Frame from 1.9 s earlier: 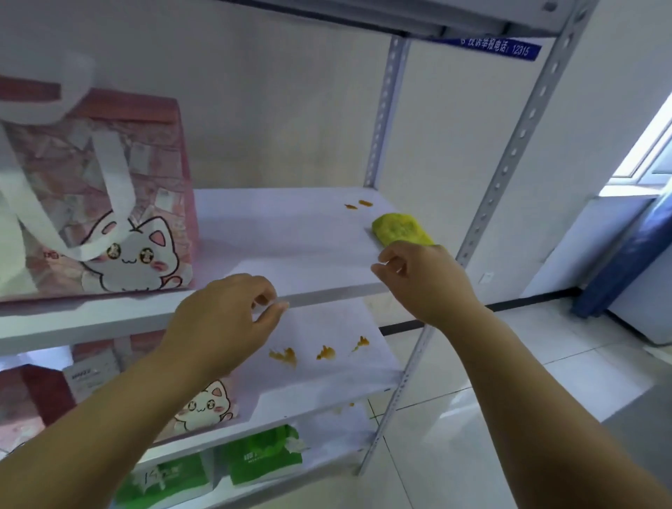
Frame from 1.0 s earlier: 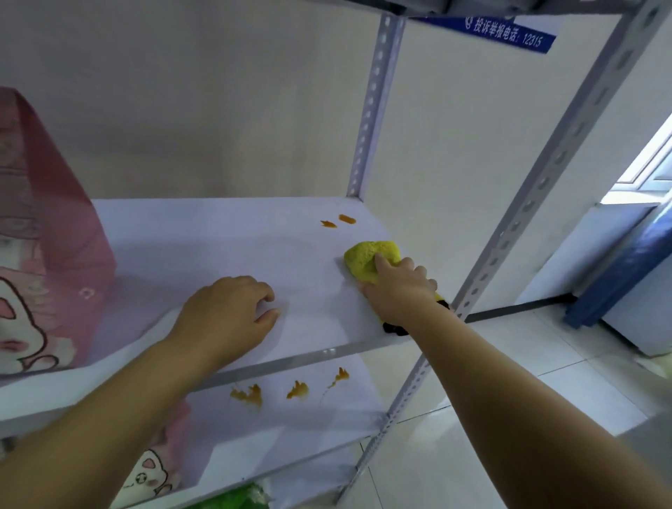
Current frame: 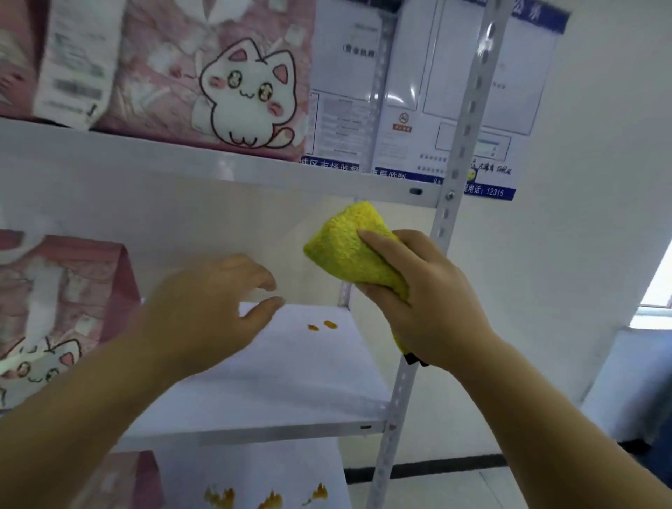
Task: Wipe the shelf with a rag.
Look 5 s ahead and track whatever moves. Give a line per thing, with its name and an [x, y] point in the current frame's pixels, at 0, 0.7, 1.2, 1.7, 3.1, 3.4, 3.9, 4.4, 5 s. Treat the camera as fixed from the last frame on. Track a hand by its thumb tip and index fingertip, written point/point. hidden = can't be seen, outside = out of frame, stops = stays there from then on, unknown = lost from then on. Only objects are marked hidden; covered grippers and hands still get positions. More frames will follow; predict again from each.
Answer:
yellow rag with black trim: [355, 250] [398, 107] [371, 157] [351, 160] [358, 156] [370, 162] [346, 150] [364, 201] [295, 335]
left hand: [280, 298]/[273, 289] [284, 168]/[298, 151] [285, 174]/[291, 167] [286, 174]/[288, 167] [285, 173]/[289, 170] [287, 178]/[292, 167] [285, 178]/[294, 164] [257, 236]/[270, 219] [215, 369]/[230, 355]
right hand: [358, 280]/[360, 232] [400, 125]/[406, 84] [382, 149]/[393, 156] [351, 159]/[353, 159] [350, 158]/[379, 175] [370, 165]/[380, 168] [357, 169]/[345, 159] [413, 254]/[356, 205] [323, 350]/[309, 312]

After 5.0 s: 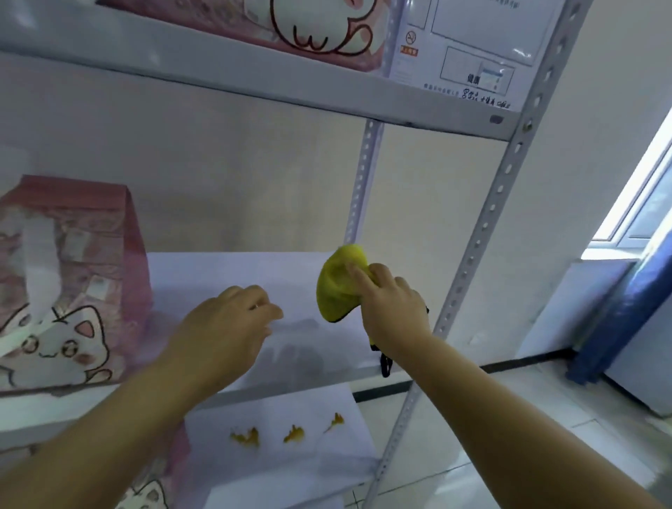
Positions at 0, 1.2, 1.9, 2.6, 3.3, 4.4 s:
yellow rag with black trim: [340, 285] [364, 256] [321, 264] [324, 259] [289, 269] [319, 435]
left hand: [265, 327]/[278, 311] [288, 301]/[280, 293] [286, 302]/[279, 296] [276, 306]/[266, 302] [268, 312]/[264, 304] [258, 474]/[260, 454]
right hand: [370, 300]/[350, 261] [366, 269]/[372, 255] [329, 270]/[323, 264] [330, 268]/[331, 261] [294, 272]/[287, 264] [331, 460]/[314, 425]

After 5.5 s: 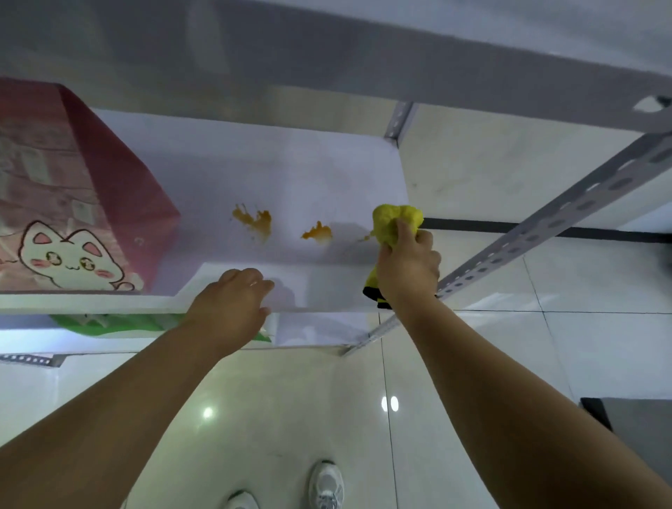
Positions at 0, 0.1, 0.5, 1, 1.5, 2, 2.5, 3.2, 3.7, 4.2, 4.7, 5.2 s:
yellow rag with black trim: [394, 225] [407, 214] [405, 222] [336, 267] [330, 200] [316, 220] [299, 199] [249, 245] [231, 231] [256, 217] [349, 259] [321, 362]
left hand: [269, 302]/[272, 275] [269, 298]/[272, 271] [264, 292]/[273, 281] [262, 294]/[272, 280] [260, 294]/[269, 278] [257, 291]/[267, 278] [239, 291]/[234, 269] [239, 292]/[232, 266] [235, 302]/[224, 282] [235, 295]/[225, 278] [229, 307]/[230, 297] [260, 400]/[261, 381]
right hand: [394, 245]/[401, 223] [399, 238]/[412, 215] [395, 240]/[404, 218] [331, 294]/[330, 265] [322, 218]/[324, 195] [319, 238]/[313, 212] [297, 215]/[298, 190] [263, 264]/[245, 250] [240, 253]/[222, 234] [261, 237]/[249, 211] [349, 278]/[346, 249] [332, 379]/[317, 354]

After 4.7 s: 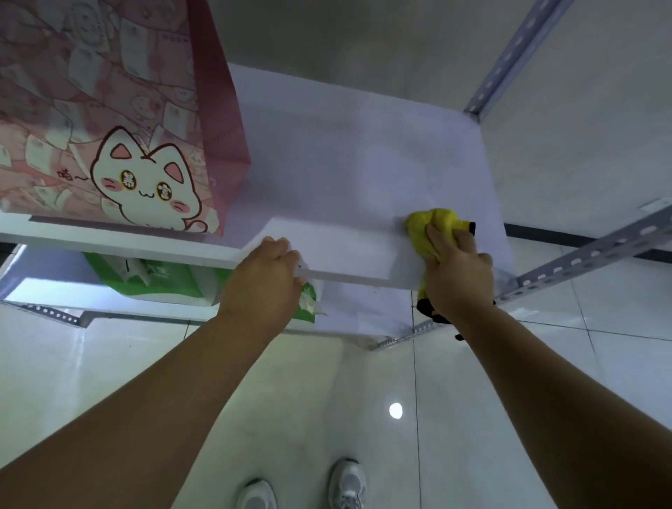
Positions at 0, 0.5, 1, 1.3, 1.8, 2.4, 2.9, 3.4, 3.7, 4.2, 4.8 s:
yellow rag with black trim: [434, 233] [393, 346] [395, 356] [381, 337] [363, 314] [394, 296] [384, 264] [379, 268] [365, 294] [362, 294] [348, 352]
left hand: [303, 269]/[301, 259] [323, 380]/[322, 360] [350, 390]/[346, 379] [349, 361]/[346, 351] [346, 333]/[341, 327] [350, 321]/[346, 320] [351, 320]/[346, 318] [346, 322]/[349, 322] [347, 323]/[349, 319] [343, 328]/[346, 317] [328, 380]/[324, 363]
right hand: [433, 254]/[429, 222] [405, 366]/[388, 336] [404, 368]/[393, 346] [387, 349]/[381, 329] [368, 328]/[358, 311] [389, 312]/[395, 296] [380, 279]/[380, 261] [380, 284]/[375, 265] [372, 304]/[361, 290] [370, 308]/[357, 290] [358, 359]/[341, 346]

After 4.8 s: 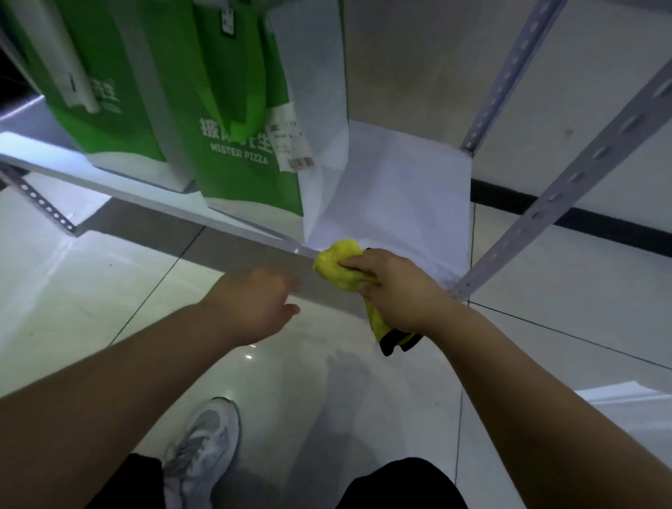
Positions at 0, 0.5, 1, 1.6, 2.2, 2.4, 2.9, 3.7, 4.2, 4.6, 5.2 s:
yellow rag with black trim: [345, 268] [213, 245] [40, 193] outside [69, 113] [109, 115] [88, 100] [31, 131] [31, 119] [34, 91] outside
left hand: [303, 302]/[304, 281] [163, 287]/[169, 270] outside outside outside outside outside outside outside outside outside
right hand: [362, 282]/[337, 256] [226, 257]/[202, 231] [50, 205]/[34, 183] outside [60, 143]/[78, 132] [97, 128]/[121, 112] [86, 113]/[93, 99] [35, 147]/[33, 128] [40, 134]/[30, 111] [41, 104]/[35, 94] outside

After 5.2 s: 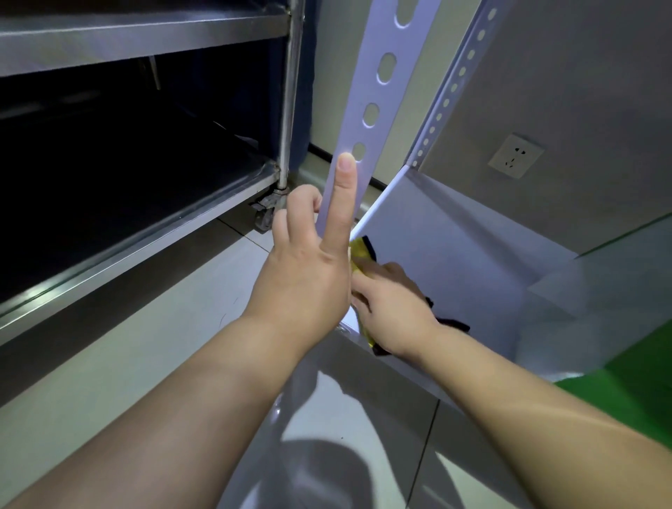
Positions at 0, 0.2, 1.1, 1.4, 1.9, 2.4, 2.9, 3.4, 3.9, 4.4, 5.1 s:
yellow rag with black trim: [361, 258] [423, 252] [446, 428] hidden hidden hidden hidden hidden hidden hidden hidden
left hand: [328, 255]/[336, 164] [330, 254]/[327, 161] [329, 398]/[346, 282] unknown
right hand: [346, 292]/[335, 277] [428, 280]/[419, 244] [477, 442]/[471, 481] unknown

